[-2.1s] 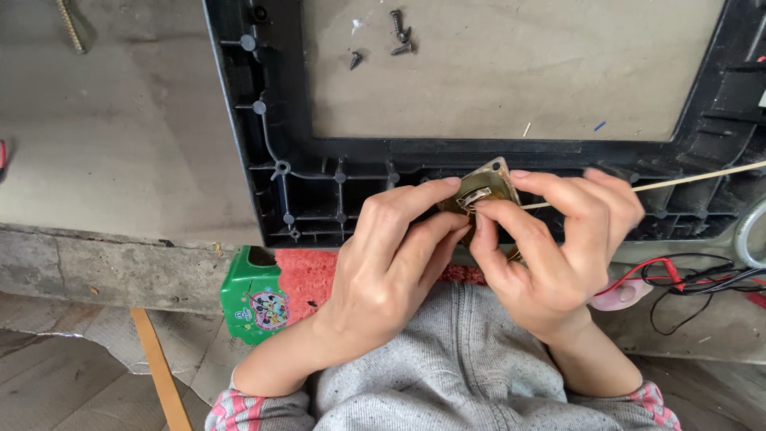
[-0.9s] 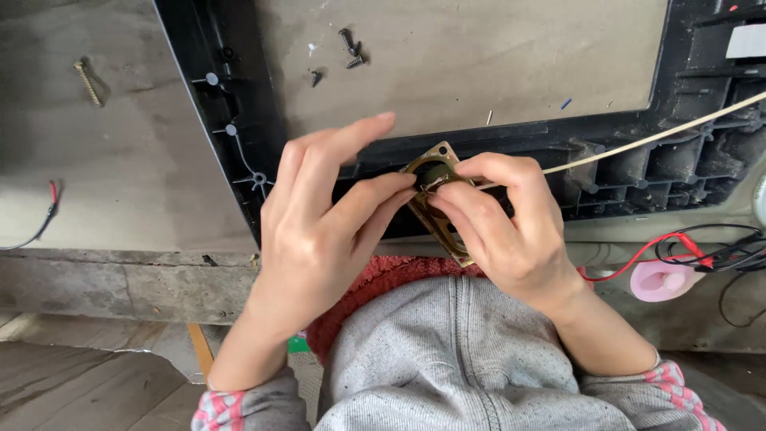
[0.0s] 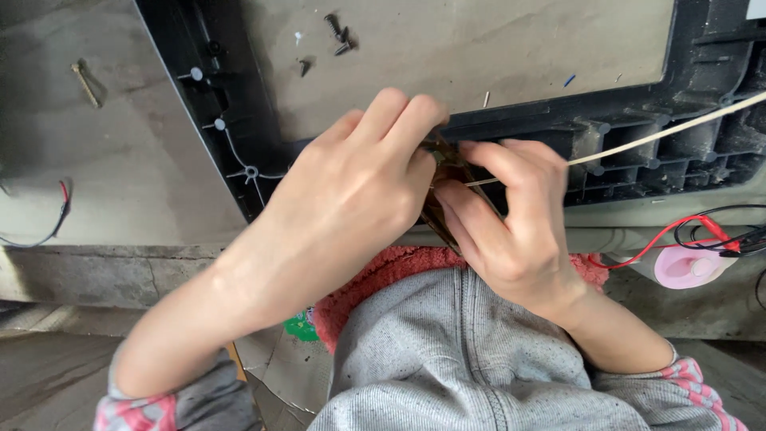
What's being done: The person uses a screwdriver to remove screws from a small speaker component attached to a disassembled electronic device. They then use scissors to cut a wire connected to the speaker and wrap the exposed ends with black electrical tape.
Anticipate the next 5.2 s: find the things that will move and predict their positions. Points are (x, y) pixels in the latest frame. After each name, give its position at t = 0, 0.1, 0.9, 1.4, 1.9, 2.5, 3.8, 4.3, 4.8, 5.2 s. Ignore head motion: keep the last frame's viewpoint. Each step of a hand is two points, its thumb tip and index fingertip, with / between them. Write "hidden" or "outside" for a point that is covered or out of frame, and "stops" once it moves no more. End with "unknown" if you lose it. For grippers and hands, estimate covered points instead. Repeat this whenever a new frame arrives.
small rectangular brass speaker: (450, 192) (447, 190) (420, 195) (420, 193) (423, 186) (444, 185) (426, 182) (398, 181) (393, 179) (399, 180)
white speaker wire: (622, 147) (617, 150) (560, 144) (542, 142) (559, 166) (632, 171) (630, 147) (537, 157) (526, 147) (534, 150)
left hand: (403, 155)/(396, 181) (394, 150)/(390, 175) (399, 145)/(394, 163) (398, 156)/(389, 164) (376, 166)/(381, 186) (409, 175)/(396, 203) (379, 180)/(385, 173) (368, 190)/(357, 182) (358, 178)/(365, 163) (380, 178)/(360, 167)
right hand: (445, 186)/(445, 183) (446, 183)/(442, 189) (408, 183)/(397, 186) (419, 184)/(425, 183) (430, 178)/(430, 174) (445, 181)/(447, 171) (418, 184)/(422, 177) (417, 178)/(412, 185) (415, 172)/(405, 173) (408, 164)/(411, 163)

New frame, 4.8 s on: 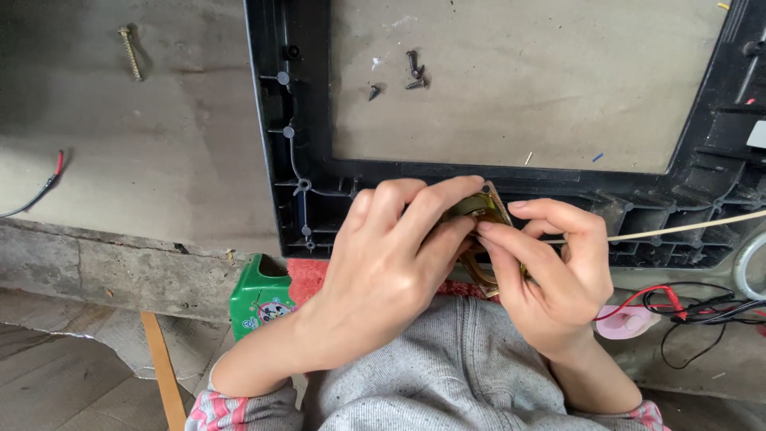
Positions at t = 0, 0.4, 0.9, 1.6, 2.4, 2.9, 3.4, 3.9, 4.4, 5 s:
small rectangular brass speaker: (483, 232) (491, 235) (493, 236) (489, 235) (487, 238) (495, 243) (519, 257) (516, 263) (509, 259) (516, 261)
white speaker wire: (634, 236) (640, 240) (632, 251) (627, 238) (638, 260) (673, 242) (722, 273) (710, 268) (694, 266) (699, 255)
left hand: (465, 230)/(465, 215) (482, 233)/(462, 218) (476, 219)/(465, 219) (461, 222)/(457, 216) (462, 235)/(449, 231) (479, 248)/(473, 244) (477, 257)/(483, 249) (500, 245)/(485, 247) (497, 224)/(475, 235) (501, 216)/(476, 234)
right hand: (493, 226)/(487, 226) (489, 218)/(499, 220) (471, 221)/(486, 221) (480, 230)/(483, 227) (488, 222)/(491, 225) (495, 228)/(500, 223) (500, 261)/(519, 261) (478, 257)/(477, 277) (472, 271)/(476, 270) (493, 275)/(479, 285)

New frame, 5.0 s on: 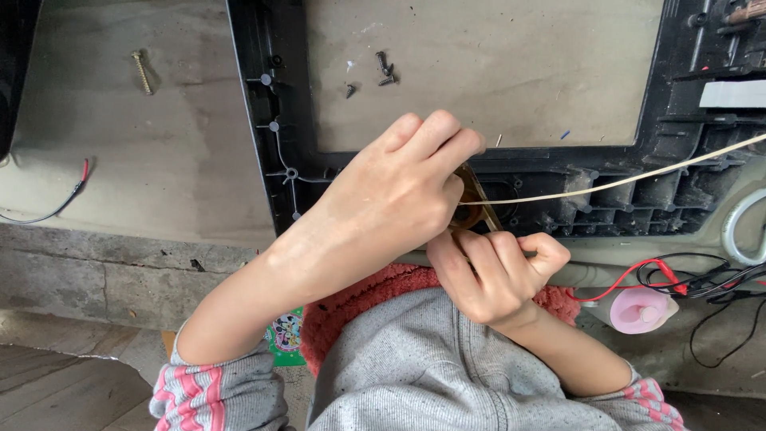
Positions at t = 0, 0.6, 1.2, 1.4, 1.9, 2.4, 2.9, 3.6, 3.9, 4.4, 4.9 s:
small rectangular brass speaker: (469, 213) (462, 199) (455, 197) (452, 198) (451, 204) (455, 205) (452, 202) (462, 208) (456, 207) (462, 211) (463, 219)
white speaker wire: (616, 183) (611, 176) (600, 182) (598, 183) (608, 173) (608, 175) (597, 167) (601, 165) (626, 164) (654, 193) (652, 184)
left hand: (449, 171)/(432, 192) (432, 165)/(420, 187) (428, 174)/(409, 194) (423, 178)/(409, 195) (422, 185)/(419, 194) (432, 197)/(433, 200) (430, 191)/(431, 186) (443, 190)/(435, 192) (436, 210)/(461, 183) (438, 210)/(452, 184) (425, 194)/(433, 171)
right hand: (451, 228)/(442, 242) (438, 211)/(448, 212) (444, 211)/(439, 213) (444, 202)/(447, 215) (466, 178)/(464, 190) (460, 179)/(459, 179) (463, 209)/(469, 205) (445, 262)/(437, 238) (482, 215)/(476, 204) (468, 208)/(463, 202) (460, 199)/(455, 194)

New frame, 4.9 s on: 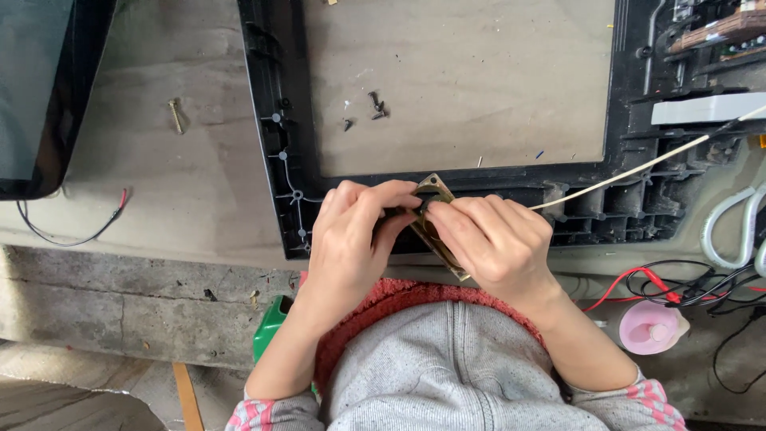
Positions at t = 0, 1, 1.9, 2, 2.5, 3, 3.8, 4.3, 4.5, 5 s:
small rectangular brass speaker: (439, 227) (436, 211) (441, 220) (441, 222) (441, 217) (436, 219) (443, 220) (458, 220) (466, 220) (479, 222)
white speaker wire: (586, 189) (583, 179) (582, 167) (580, 177) (586, 180) (572, 143) (550, 174) (591, 179) (610, 171) (655, 201)
left hand: (408, 208)/(411, 188) (417, 207)/(422, 169) (421, 217)/(405, 210) (420, 214)/(399, 205) (418, 224)/(388, 211) (409, 218)/(411, 212) (420, 231)/(429, 212) (435, 215)/(446, 206) (449, 206)/(451, 207) (462, 203)/(465, 209)
right hand: (436, 210)/(431, 206) (433, 219)/(436, 220) (446, 210)/(447, 207) (447, 214)/(448, 214) (435, 213)/(433, 221) (438, 219)/(436, 222) (444, 219)/(439, 237) (472, 212)/(474, 211) (497, 203)/(512, 188) (522, 199)/(512, 205)

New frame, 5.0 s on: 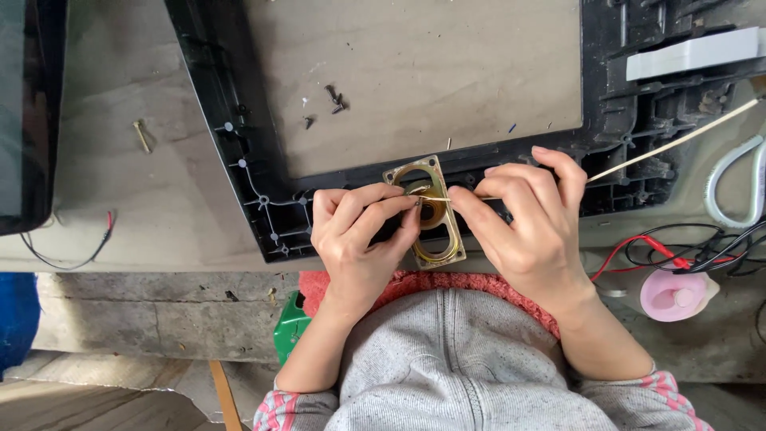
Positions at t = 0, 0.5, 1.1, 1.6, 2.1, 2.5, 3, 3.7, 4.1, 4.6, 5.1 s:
small rectangular brass speaker: (426, 212) (430, 228) (432, 227) (433, 226) (433, 222) (443, 217) (442, 216) (408, 231) (410, 232) (404, 232) (419, 229)
white speaker wire: (604, 172) (600, 141) (506, 92) (501, 91) (484, 87) (493, 89) (490, 93) (525, 137) (534, 156) (529, 149) (578, 128)
left hand: (412, 193)/(411, 200) (421, 204)/(418, 211) (409, 198)/(409, 193) (410, 194)/(409, 188) (410, 196)/(409, 189) (429, 214)/(416, 195) (420, 202)/(413, 193) (388, 209)/(392, 202) (389, 212)/(389, 203) (397, 208)/(360, 182) (411, 208)/(372, 168)
right hand: (466, 184)/(456, 192) (435, 183)/(438, 192) (455, 255)/(456, 236) (438, 209)/(443, 207) (431, 204)/(439, 205) (437, 202)/(445, 205) (448, 211)/(450, 214) (431, 197)/(437, 199) (424, 220)/(432, 221) (414, 219)/(423, 223) (436, 208)/(435, 207)

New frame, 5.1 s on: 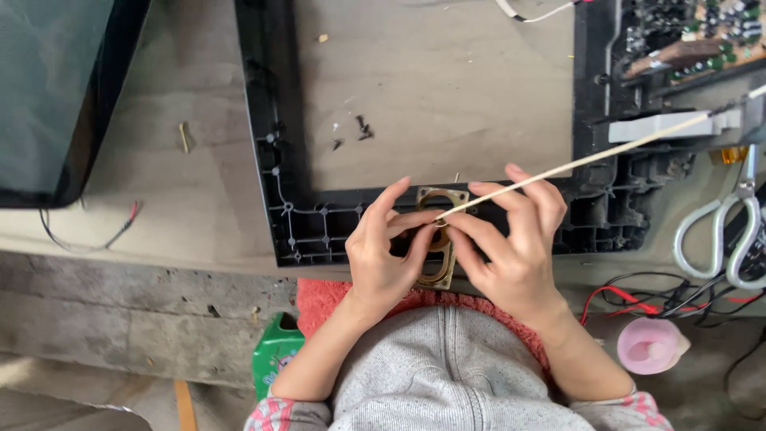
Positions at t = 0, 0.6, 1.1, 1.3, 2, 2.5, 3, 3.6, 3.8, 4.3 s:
small rectangular brass speaker: (437, 237) (451, 237) (452, 240) (455, 241) (456, 241) (464, 245) (461, 247) (432, 245) (426, 245) (422, 245)
white speaker wire: (574, 164) (596, 169) (583, 166) (586, 160) (597, 208) (567, 179) (584, 181) (570, 174) (565, 180) (478, 101)
left hand: (430, 220)/(405, 179) (438, 222)/(422, 192) (445, 222)/(443, 192) (447, 224)/(450, 192) (447, 220)/(453, 217) (452, 226)/(450, 213) (450, 223)/(444, 183) (419, 221)/(404, 179) (416, 223)/(399, 180) (421, 222)/(390, 178)
right hand: (452, 221)/(452, 219) (464, 225)/(470, 230) (463, 218)/(468, 229) (458, 220)/(464, 230) (468, 235)/(461, 225) (466, 236)/(468, 222) (460, 223)/(461, 217) (427, 228)/(447, 216) (425, 222)/(440, 221) (420, 210)/(425, 213)

